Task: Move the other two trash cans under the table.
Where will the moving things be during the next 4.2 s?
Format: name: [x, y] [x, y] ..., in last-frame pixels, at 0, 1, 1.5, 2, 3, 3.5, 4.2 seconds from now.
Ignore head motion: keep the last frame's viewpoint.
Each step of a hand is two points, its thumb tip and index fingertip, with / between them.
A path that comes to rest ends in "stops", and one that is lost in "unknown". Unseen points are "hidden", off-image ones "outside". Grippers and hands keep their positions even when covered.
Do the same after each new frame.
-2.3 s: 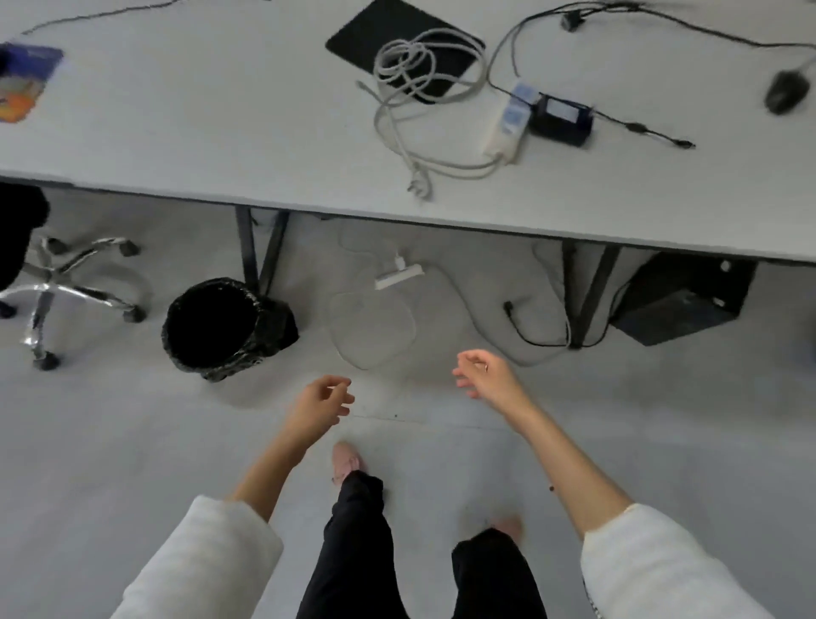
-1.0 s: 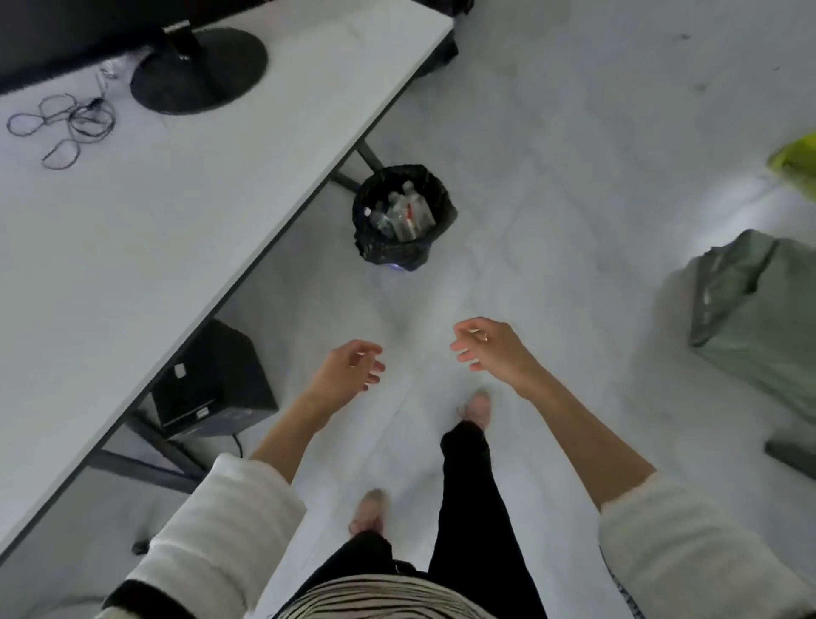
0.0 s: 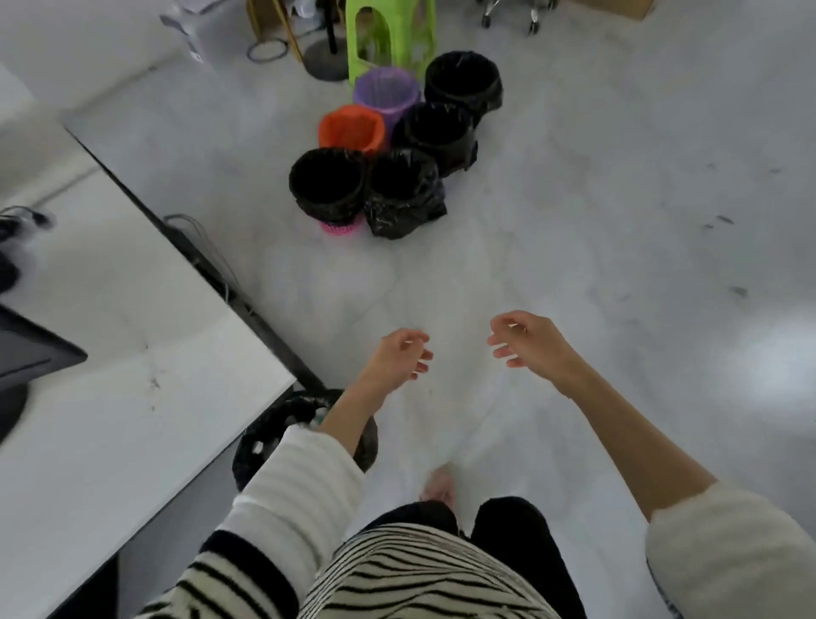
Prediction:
pink trash can with black liner: [329, 186] [329, 186] [329, 186] [319, 188] [294, 158] [406, 307] outside
trash can with black liner: [404, 191] [404, 191] [404, 191] [397, 188] [366, 132] [417, 245] [381, 496]
left hand: [417, 342]/[429, 340] [375, 164]/[373, 165] [356, 191]/[349, 206] [345, 205]/[342, 210] [358, 169]/[355, 188] [496, 350]/[504, 345] outside
right hand: [494, 326]/[488, 329] [445, 119]/[447, 130] [428, 165]/[438, 163] [429, 179]/[428, 178] [394, 73]/[391, 75] [429, 165]/[418, 167] [382, 436]/[374, 431]

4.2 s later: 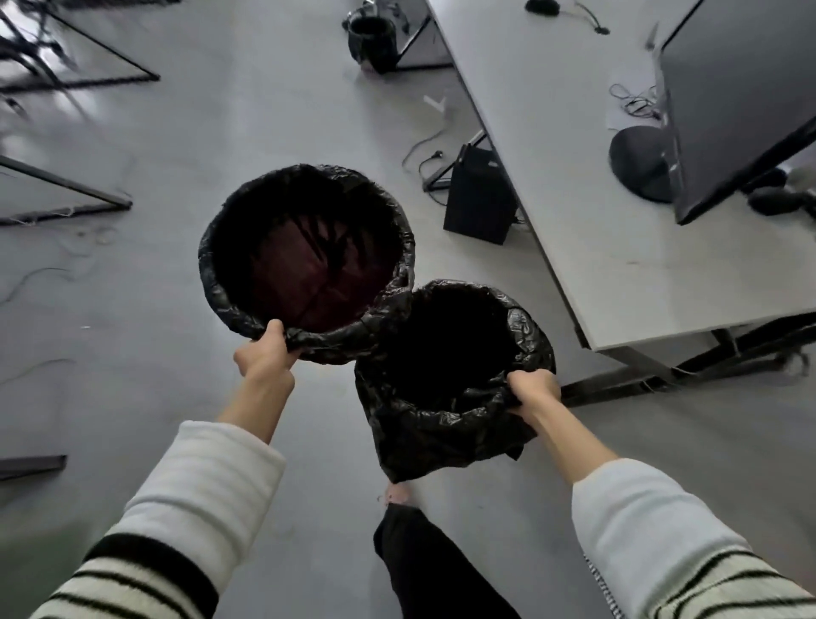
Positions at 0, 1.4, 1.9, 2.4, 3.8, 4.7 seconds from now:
pink trash can with black liner: [309, 262] outside outside outside outside outside
trash can with black liner: [455, 370] [352, 34] outside outside outside outside
left hand: [286, 329]/[276, 333] [230, 10]/[220, 17] outside outside outside outside
right hand: [509, 383]/[513, 385] [369, 37]/[383, 46] outside outside outside outside

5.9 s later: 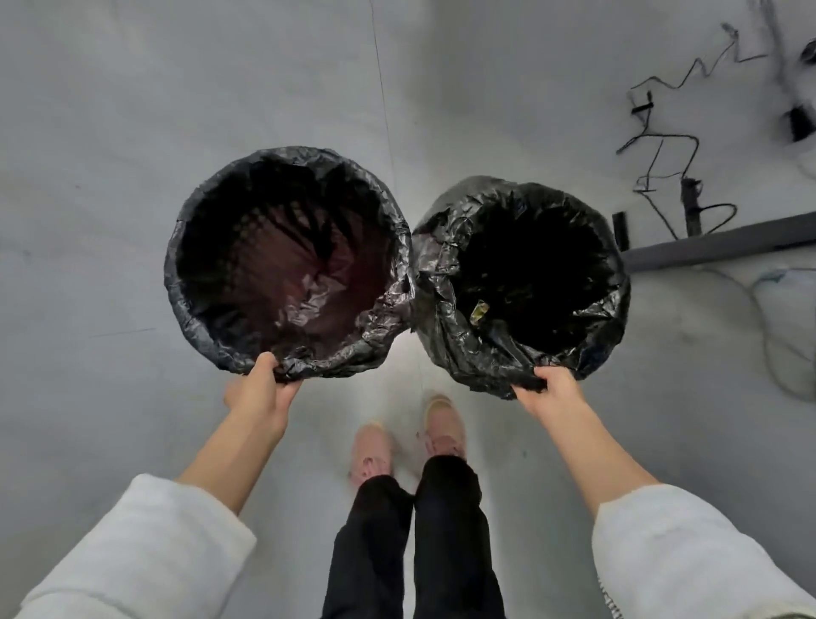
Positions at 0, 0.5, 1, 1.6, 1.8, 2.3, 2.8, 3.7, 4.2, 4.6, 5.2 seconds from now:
pink trash can with black liner: [289, 263] [324, 305] [324, 283] outside outside hidden hidden hidden outside outside outside
trash can with black liner: [523, 283] [534, 280] [514, 309] stops
left hand: [279, 364]/[274, 357] [309, 379]/[308, 374] [294, 368]/[291, 361] outside outside unknown
right hand: [531, 373]/[525, 368] [532, 358]/[528, 345] [519, 360]/[524, 367] outside outside unknown

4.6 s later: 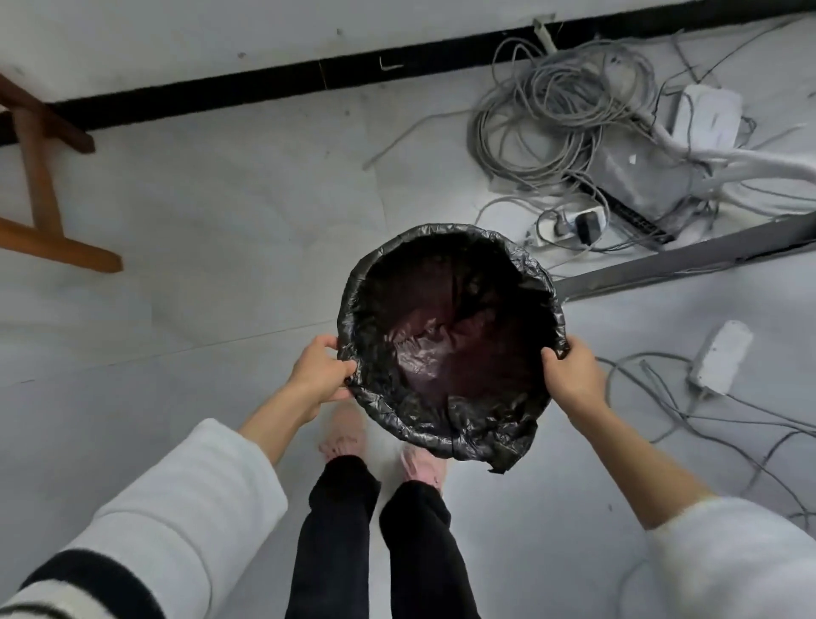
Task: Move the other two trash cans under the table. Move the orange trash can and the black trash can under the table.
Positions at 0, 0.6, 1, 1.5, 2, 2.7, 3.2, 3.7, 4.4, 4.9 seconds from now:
pink trash can with black liner: [453, 342] [488, 305] [482, 305] [482, 305] [482, 305] hidden hidden hidden hidden hidden
left hand: [347, 363]/[346, 347] [413, 325]/[412, 309] [403, 333]/[391, 314] [396, 485]/[409, 463] unknown
right hand: [550, 347]/[551, 347] [567, 326]/[560, 322] [554, 356]/[564, 352] [587, 612]/[558, 585] unknown

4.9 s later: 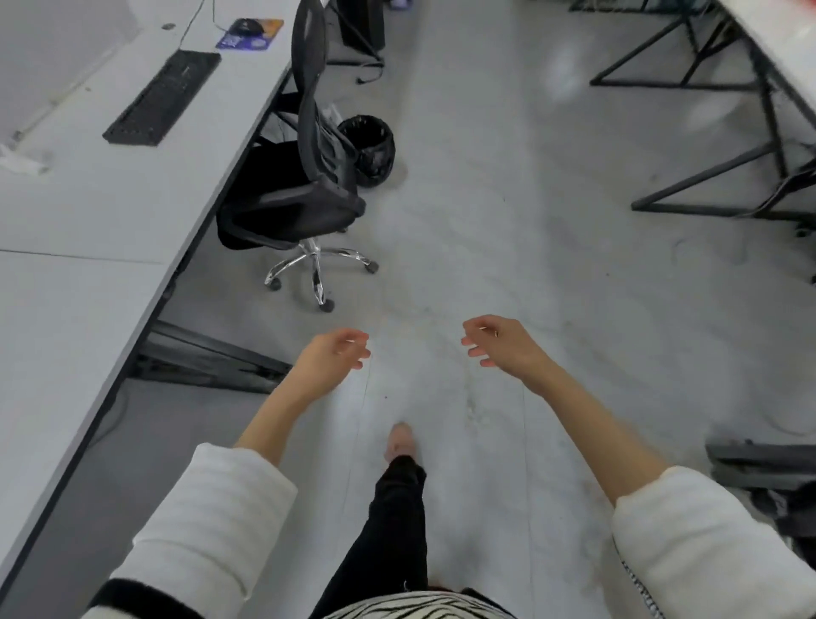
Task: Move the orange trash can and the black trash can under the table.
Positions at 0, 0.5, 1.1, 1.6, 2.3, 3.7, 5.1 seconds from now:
left hand: [361, 342]/[369, 340] [400, 124]/[404, 130] outside/[417, 5] outside outside outside outside
right hand: [467, 325]/[461, 330] [456, 104]/[452, 111] outside outside outside outside outside

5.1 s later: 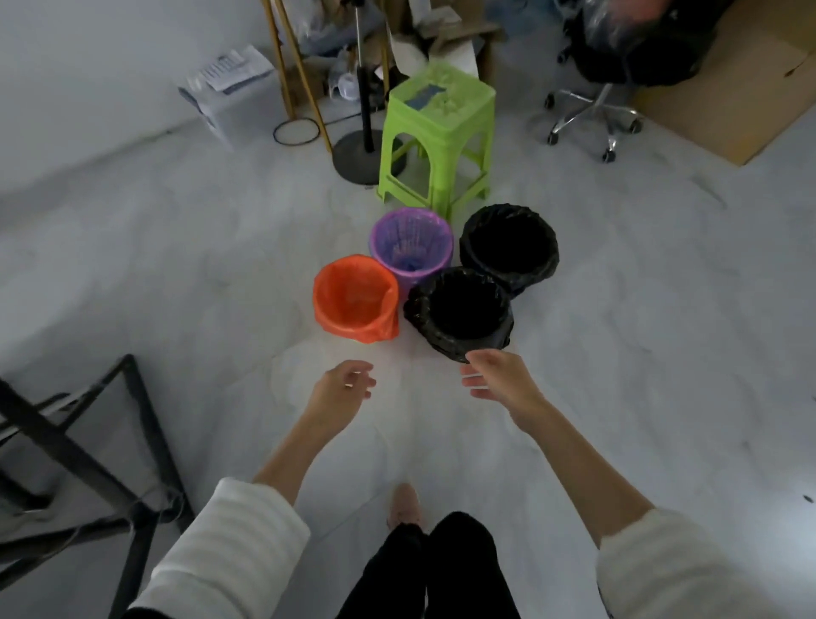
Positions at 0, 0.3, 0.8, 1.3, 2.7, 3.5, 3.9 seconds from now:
trash can with orange liner: [357, 297] [357, 297] [357, 297] [345, 307] [103, 259] [88, 284] [85, 307]
trash can with knotted black liner: [462, 311] [462, 311] [462, 311] [461, 312] [217, 143] [120, 187] [117, 207]
left hand: [361, 374]/[373, 368] [378, 324]/[382, 318] [372, 322]/[367, 334] [353, 339]/[355, 337] [129, 285]/[126, 294] [111, 287]/[117, 299] [115, 306]/[116, 319]
right hand: [470, 354]/[464, 355] [458, 309]/[456, 315] [459, 331]/[451, 330] [449, 338]/[449, 341] [224, 145]/[236, 158] [124, 193]/[129, 200] [129, 212]/[123, 211]

